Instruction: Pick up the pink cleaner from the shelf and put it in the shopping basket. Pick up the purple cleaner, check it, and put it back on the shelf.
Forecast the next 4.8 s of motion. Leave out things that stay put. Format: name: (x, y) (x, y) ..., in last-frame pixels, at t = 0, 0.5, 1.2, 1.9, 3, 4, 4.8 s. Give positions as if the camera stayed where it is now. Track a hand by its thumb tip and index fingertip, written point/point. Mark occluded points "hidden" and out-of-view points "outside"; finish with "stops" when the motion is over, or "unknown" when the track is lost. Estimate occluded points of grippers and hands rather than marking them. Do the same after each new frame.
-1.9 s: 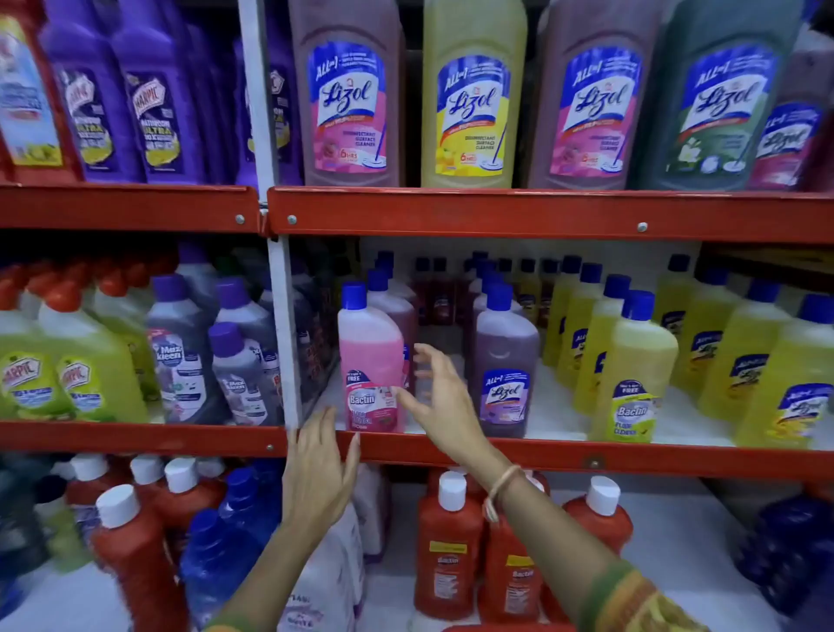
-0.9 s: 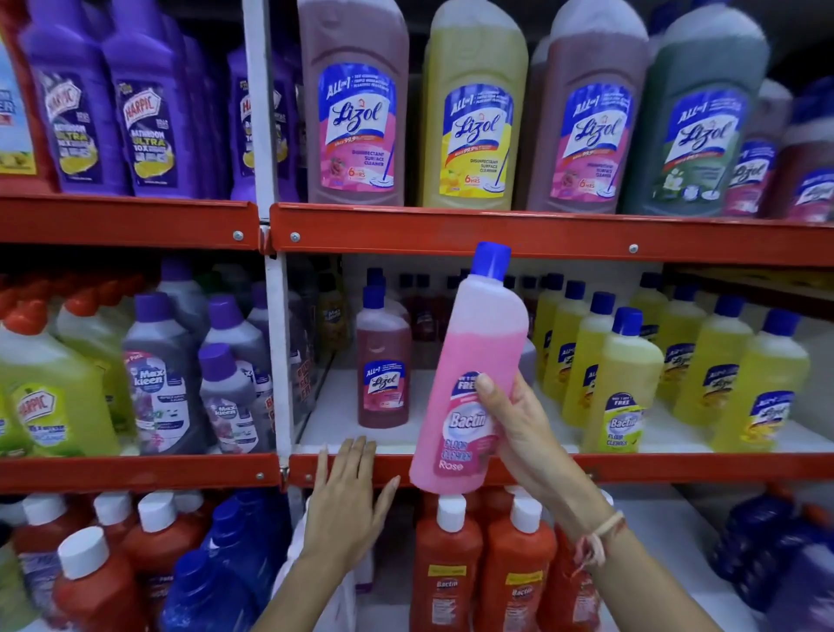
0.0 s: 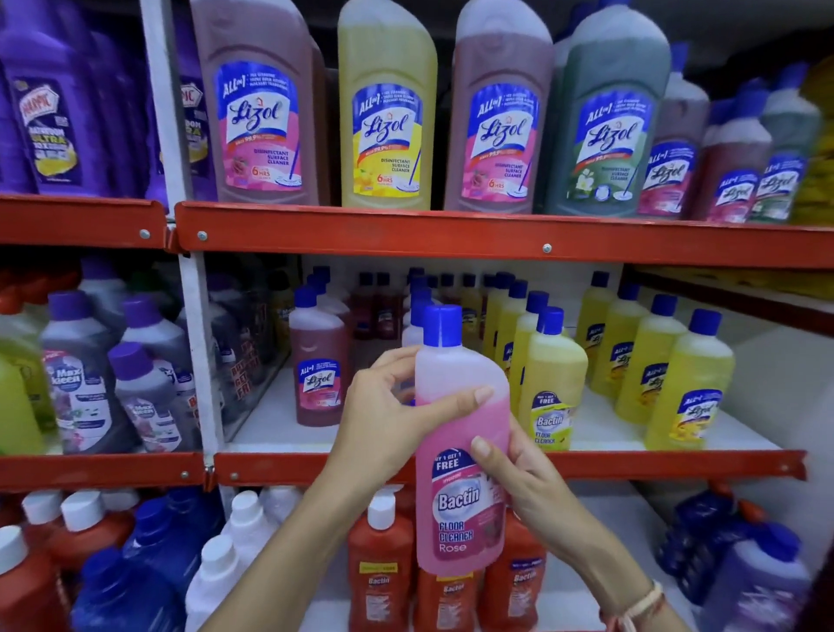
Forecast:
pink Bactin floor cleaner bottle: (460, 450) (486, 588) outside outside hidden hidden hidden
purple Lizol cleaner bottle: (413, 341) (413, 341) (413, 341) (413, 341) (428, 383) (470, 375) (461, 351)
left hand: (489, 396)/(468, 361) (514, 581)/(493, 525) outside outside (389, 475)/(363, 434) (391, 478)/(358, 453) (392, 476)/(361, 450)
right hand: (464, 441)/(455, 391) (493, 596)/(486, 529) outside outside (412, 414)/(433, 389) (444, 417)/(471, 369) (449, 391)/(457, 351)

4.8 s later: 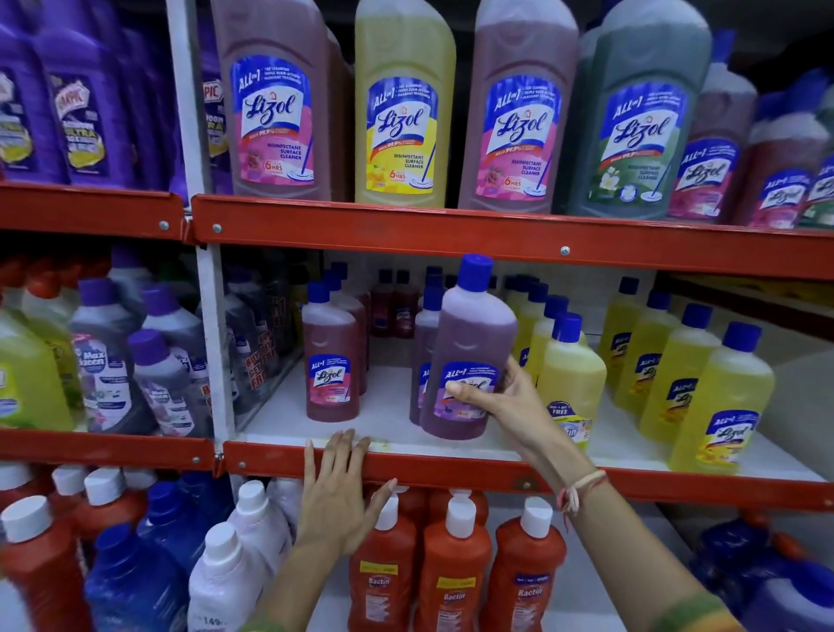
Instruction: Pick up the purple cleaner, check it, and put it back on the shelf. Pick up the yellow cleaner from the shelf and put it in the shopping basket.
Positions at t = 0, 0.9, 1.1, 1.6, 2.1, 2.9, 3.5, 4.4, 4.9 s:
purple Lizol cleaner bottle: (467, 354) (446, 387) (443, 387) (432, 385) stops
yellow Bactin floor cleaner bottle: (568, 387) (568, 387) (568, 387) (568, 387) (572, 388) (664, 392) (679, 449) outside outside
left hand: (394, 477)/(366, 448) (392, 482)/(365, 438) (389, 467)/(369, 436) (527, 481)/(522, 446) (525, 491)/(513, 449) (528, 499)/(506, 467) (572, 432)/(573, 433) outside outside
right hand: (452, 395)/(464, 353) (424, 416)/(447, 389) (441, 420)/(468, 381) (565, 413)/(605, 366) (551, 419)/(580, 387) (662, 442)/(626, 385) (691, 521)/(632, 445) outside outside

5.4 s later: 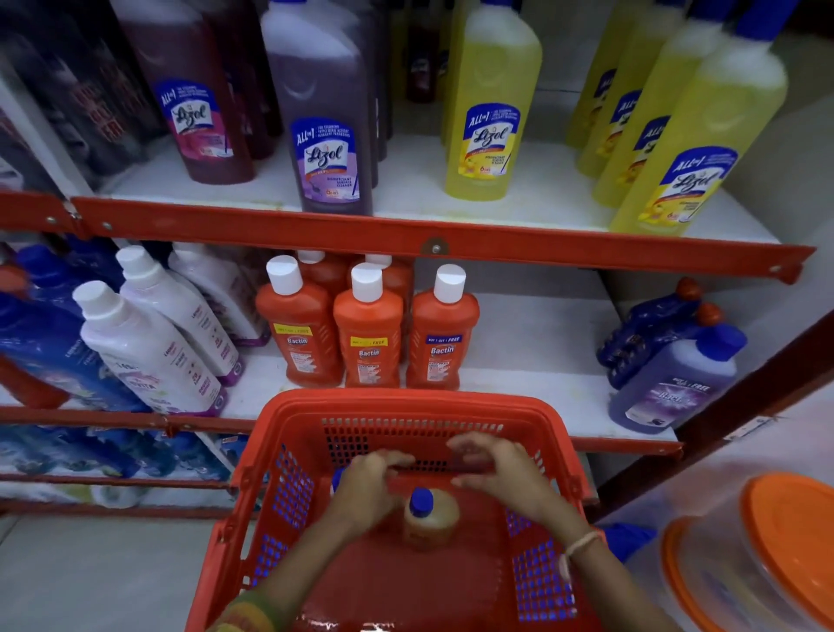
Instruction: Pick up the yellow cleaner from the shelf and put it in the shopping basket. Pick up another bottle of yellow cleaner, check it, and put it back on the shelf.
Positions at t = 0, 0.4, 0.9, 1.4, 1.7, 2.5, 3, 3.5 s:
yellow Lizol cleaner bottle: (704, 137) (704, 137) (697, 142) (687, 130) (650, 97) (721, 68) (727, 73) (703, 133)
left hand: (402, 499)/(414, 459) (462, 283)/(470, 250) (476, 230)/(467, 212) (478, 241)/(469, 215) (478, 242)/(468, 212) (476, 247)/(467, 211) (474, 250)/(468, 210) (474, 253)/(469, 203)
right hand: (457, 487)/(449, 447) (582, 240)/(598, 206) (633, 153)/(777, 99) (621, 149)/(729, 134) (601, 139)/(731, 58) (692, 63)/(654, 37) (654, 85)/(745, 60) (637, 141)/(729, 129)

